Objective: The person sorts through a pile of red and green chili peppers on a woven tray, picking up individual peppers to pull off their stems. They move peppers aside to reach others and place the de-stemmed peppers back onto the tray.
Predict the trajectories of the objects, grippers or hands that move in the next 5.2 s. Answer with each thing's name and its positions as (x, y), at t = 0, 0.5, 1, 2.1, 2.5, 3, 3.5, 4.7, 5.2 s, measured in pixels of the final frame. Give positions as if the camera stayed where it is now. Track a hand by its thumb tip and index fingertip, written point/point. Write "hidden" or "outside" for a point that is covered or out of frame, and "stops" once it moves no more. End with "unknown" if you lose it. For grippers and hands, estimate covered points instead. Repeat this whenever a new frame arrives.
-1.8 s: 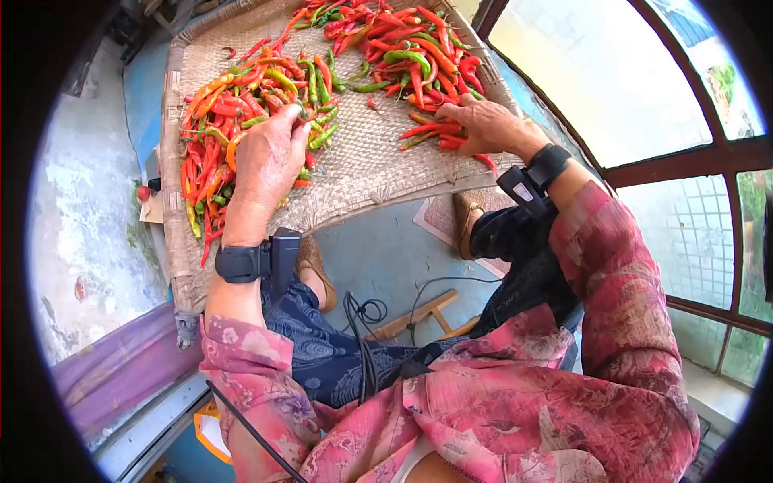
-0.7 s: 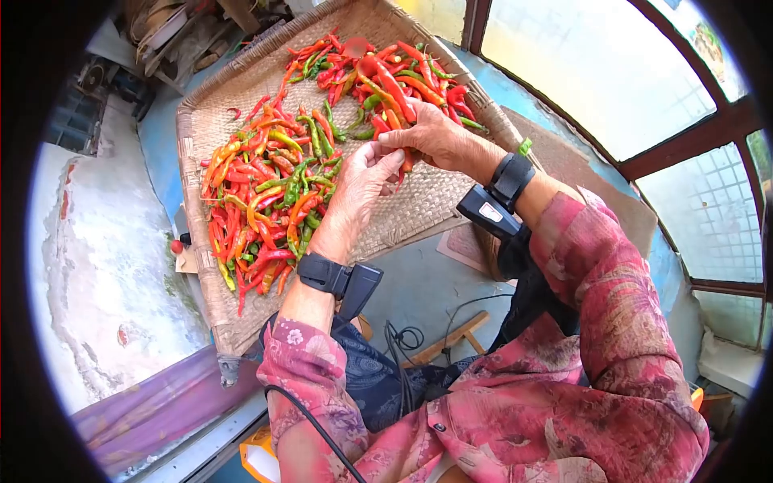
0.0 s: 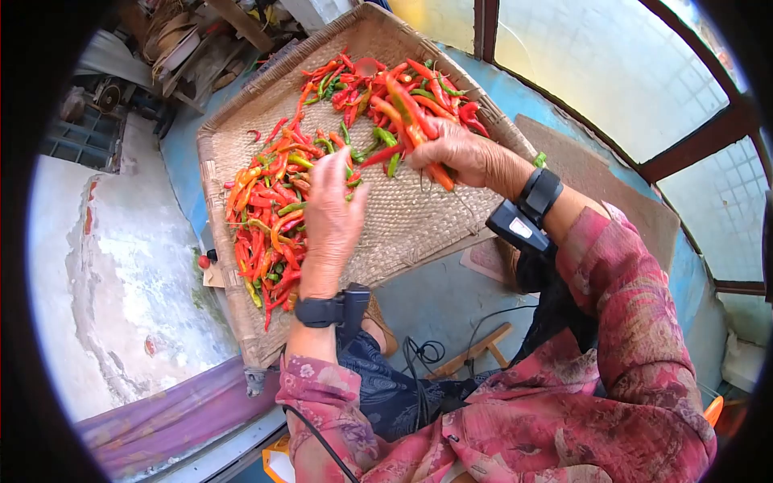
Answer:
bunch of red and orange chili peppers: (411, 121) (423, 112) (386, 171) (372, 171) (377, 183) (424, 138) (374, 174) (365, 164) (387, 183)
left hand: (364, 184)/(347, 154) (290, 207)/(278, 195) (380, 179)/(388, 178) (367, 171)/(379, 177) (335, 165)/(352, 160) (301, 180)/(309, 181) (357, 185)/(360, 172) (371, 186)/(375, 184) (373, 185)/(378, 182)
right hand: (409, 162)/(407, 146) (408, 144)/(411, 135) (397, 205)/(384, 192) (368, 206)/(370, 187) (370, 180)/(355, 168) (410, 147)/(405, 144) (361, 193)/(372, 196) (348, 161)/(357, 174) (367, 148)/(361, 166)

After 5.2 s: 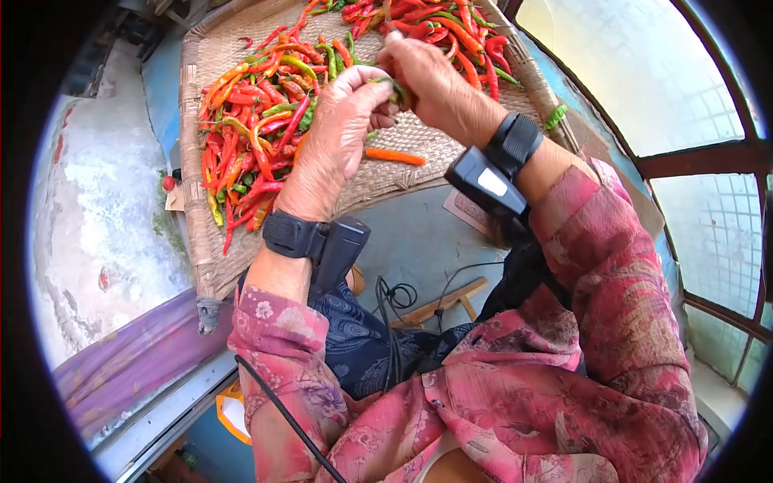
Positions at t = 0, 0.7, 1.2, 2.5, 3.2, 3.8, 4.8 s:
bunch of red and green chili peppers: hidden hidden hidden (473, 8) (423, 59) (449, 26) (415, 56)
left hand: (388, 82)/(392, 81) (312, 93)/(304, 93) (308, 88)/(303, 80) (398, 106)/(395, 97) (408, 67)/(410, 63) (347, 59)/(334, 50) (395, 53)/(402, 56)
right hand: (388, 43)/(374, 64) (374, 56)/(382, 72) (392, 40)/(393, 31) (488, 19)/(481, 7) (411, 74)/(404, 70) (429, 34)/(422, 33) (392, 81)/(392, 81)

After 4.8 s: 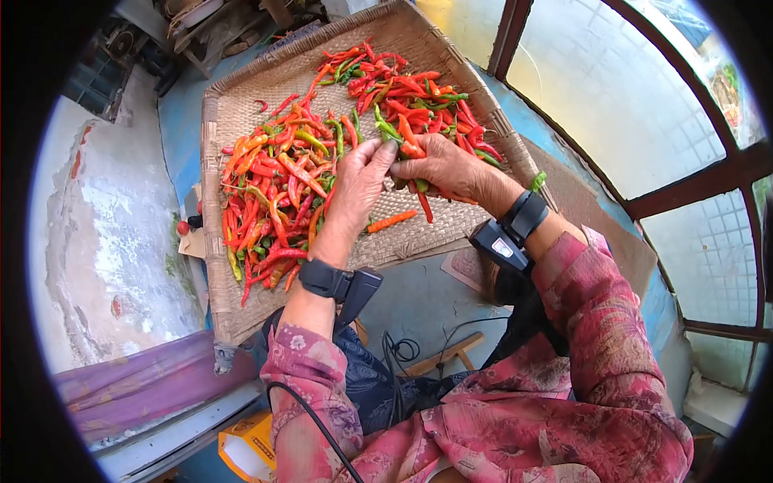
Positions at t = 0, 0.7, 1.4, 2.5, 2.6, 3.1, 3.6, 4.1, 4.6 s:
bunch of red and green chili peppers: (411, 147) (426, 143) (429, 138) (413, 151) (423, 144) (394, 158) (416, 139) (384, 145) (398, 140)
long green chili pepper: hidden (417, 120) (425, 113) (362, 146) (317, 133) (314, 166) (314, 166) (314, 166) hidden
left hand: (394, 144)/(400, 144) (388, 149)/(387, 145) (353, 148)/(354, 154) (378, 143)/(381, 147) (330, 141)/(334, 148) (367, 144)/(379, 143) (263, 154)/(239, 141) (372, 158)/(380, 162) (308, 157)/(300, 157)
right hand: (392, 171)/(392, 169) (408, 136)/(395, 129) (409, 126)/(402, 118) (388, 133)/(377, 130) (404, 121)/(392, 121) (367, 151)/(365, 164) (407, 116)/(398, 118) (374, 133)/(358, 135) (387, 120)/(379, 126)

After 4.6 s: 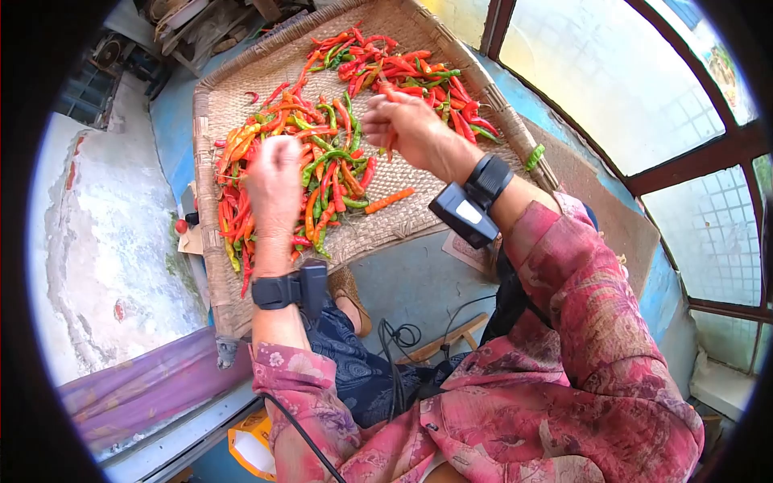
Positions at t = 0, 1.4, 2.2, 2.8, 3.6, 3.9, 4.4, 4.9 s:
bunch of large red chili peppers: hidden (424, 79) (426, 60) (398, 92) (393, 88) (371, 98) (404, 84) (375, 92)
thick green chili pepper: hidden (415, 81) (410, 80) (397, 120) (382, 112) (366, 133) (379, 82) (354, 106)
thick orange chili pepper: hidden hidden (372, 59) (281, 132) (282, 144) (282, 144) hidden hidden
slim green chili pepper: hidden hidden hidden hidden (354, 103) (329, 114) (288, 114) (243, 139)
left hand: (297, 140)/(290, 141) (321, 148)/(315, 136) (372, 122)/(376, 120) (250, 120)/(261, 116) (239, 141)/(239, 147) (340, 118)/(352, 124) (272, 118)/(285, 119) (344, 124)/(355, 124)
right hand: (377, 99)/(369, 105) (419, 90)/(435, 86) (409, 71)/(405, 56) (393, 117)/(388, 104) (381, 105)/(377, 96) (363, 125)/(357, 113) (382, 89)/(383, 85) (355, 118)/(354, 107)

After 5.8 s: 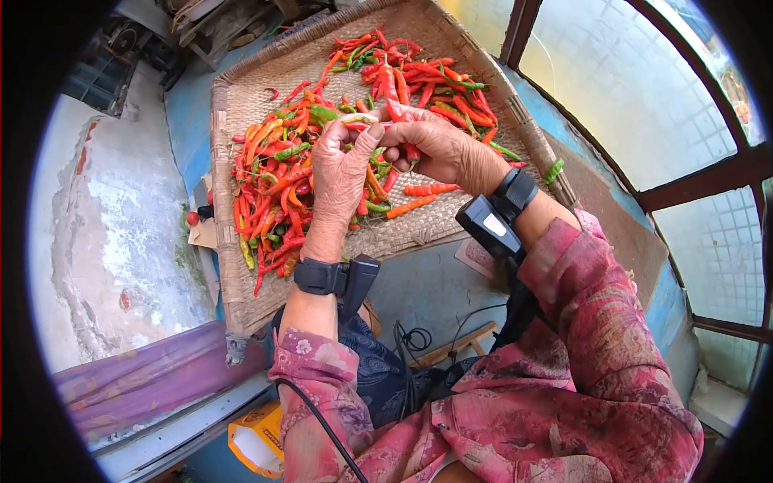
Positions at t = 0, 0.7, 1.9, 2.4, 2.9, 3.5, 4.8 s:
bunch of large red chili peppers: (397, 106) (415, 100) (386, 140) (414, 116) (376, 123) hidden hidden
long red chili pepper: hidden hidden (361, 121) (260, 141) (274, 128) stops
left hand: (376, 125)/(374, 117) (277, 125)/(277, 121) (370, 126)/(380, 123) (253, 133)/(255, 134) (388, 132)/(394, 129) (273, 146)/(259, 138) (276, 147)/(261, 142)
right hand: (380, 137)/(370, 129) (397, 113)/(395, 107) (368, 162)/(371, 161) (398, 130)/(404, 134) (383, 118)/(366, 146) (435, 183)/(437, 171) (435, 197)/(436, 189)

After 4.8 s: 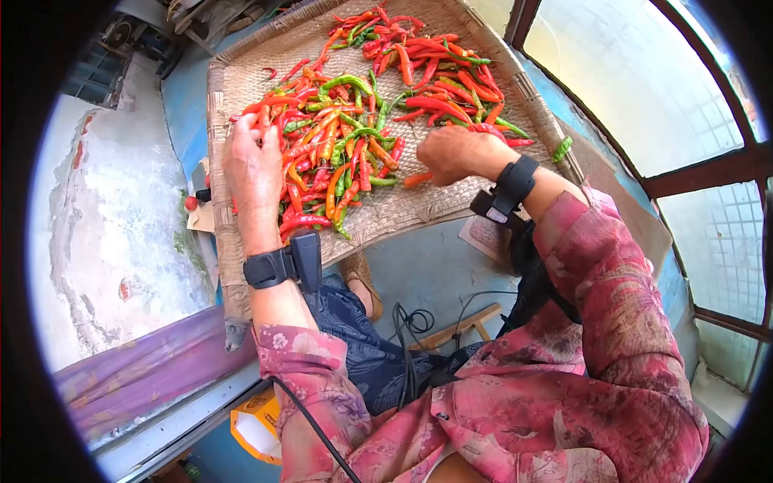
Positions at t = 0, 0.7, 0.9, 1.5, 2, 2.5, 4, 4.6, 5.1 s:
handful of red and orange chili peppers: hidden hidden hidden (444, 67) (417, 86) (434, 82) (419, 105) (406, 81) (413, 78)
left hand: (272, 122)/(257, 118) (271, 121)/(260, 115) (287, 119)/(269, 104) (336, 102)/(323, 83) (379, 87)/(388, 87) (338, 88)/(334, 83) (261, 102)/(274, 102) (419, 129)/(414, 130) (341, 98)/(325, 87)
right hand: (439, 173)/(440, 165) (433, 120)/(436, 87) (427, 123)/(425, 83) (433, 75)/(443, 76) (394, 101)/(403, 105) (404, 72)/(407, 81) (387, 99)/(391, 119) (389, 61)/(395, 80) (396, 64)/(388, 82)

